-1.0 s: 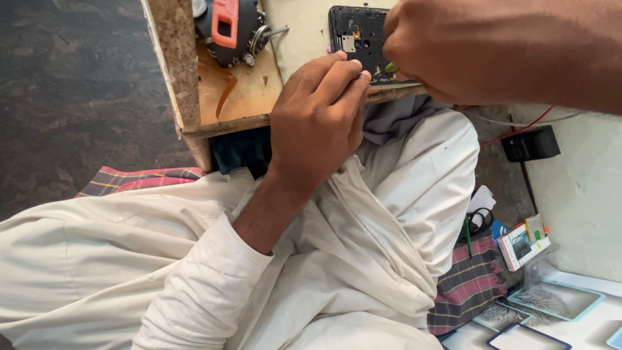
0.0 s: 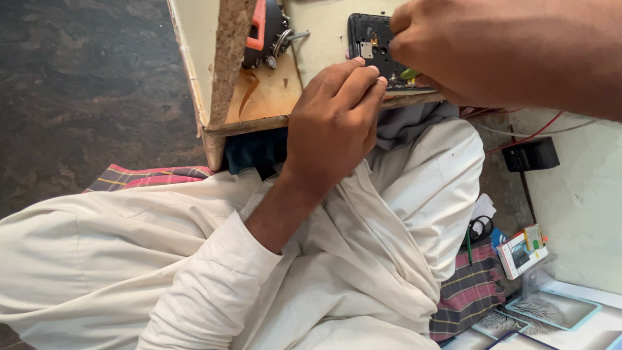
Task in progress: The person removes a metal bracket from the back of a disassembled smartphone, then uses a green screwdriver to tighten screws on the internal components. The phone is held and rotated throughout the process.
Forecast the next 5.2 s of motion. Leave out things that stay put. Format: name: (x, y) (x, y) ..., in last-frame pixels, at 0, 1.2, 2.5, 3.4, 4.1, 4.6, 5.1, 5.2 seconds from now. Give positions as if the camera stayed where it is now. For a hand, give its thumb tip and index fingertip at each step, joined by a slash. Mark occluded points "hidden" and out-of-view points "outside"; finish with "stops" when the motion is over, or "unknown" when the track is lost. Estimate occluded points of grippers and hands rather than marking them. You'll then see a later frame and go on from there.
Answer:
black smartphone: (384, 52) (392, 57) (409, 54) (416, 59) (431, 96) (400, 140) stops
green screwdriver: (410, 73) (413, 74) (413, 76) outside stops
left hand: (376, 97)/(380, 79) (376, 96)/(380, 79) (378, 95)/(381, 80) (376, 91)/(385, 70) (386, 96)/(367, 22) (380, 116)/(366, 47) (384, 120)/(372, 47) (382, 121)/(366, 51)
right hand: (432, 48)/(423, 77) (421, 79)/(455, 66) (419, 72)/(445, 69) (422, 107)/(433, 31) (461, 140)/(420, 77) (443, 131)/(378, 126) stops

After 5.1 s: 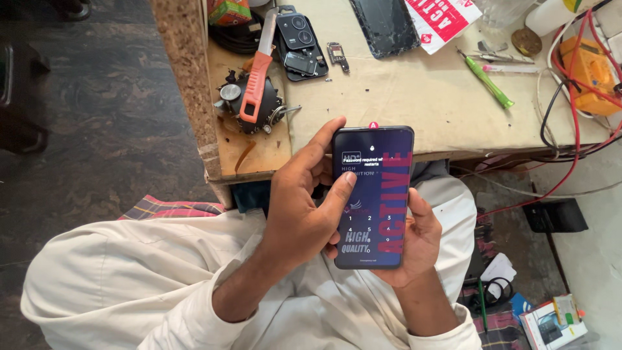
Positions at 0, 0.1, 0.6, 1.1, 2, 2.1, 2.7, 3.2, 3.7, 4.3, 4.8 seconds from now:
left hand: (351, 177)/(342, 118) (350, 178)/(339, 120) (337, 170)/(340, 123) (331, 165)/(344, 124) stops
right hand: (416, 190)/(355, 180) (416, 190)/(354, 179) (414, 189)/(347, 181) stops

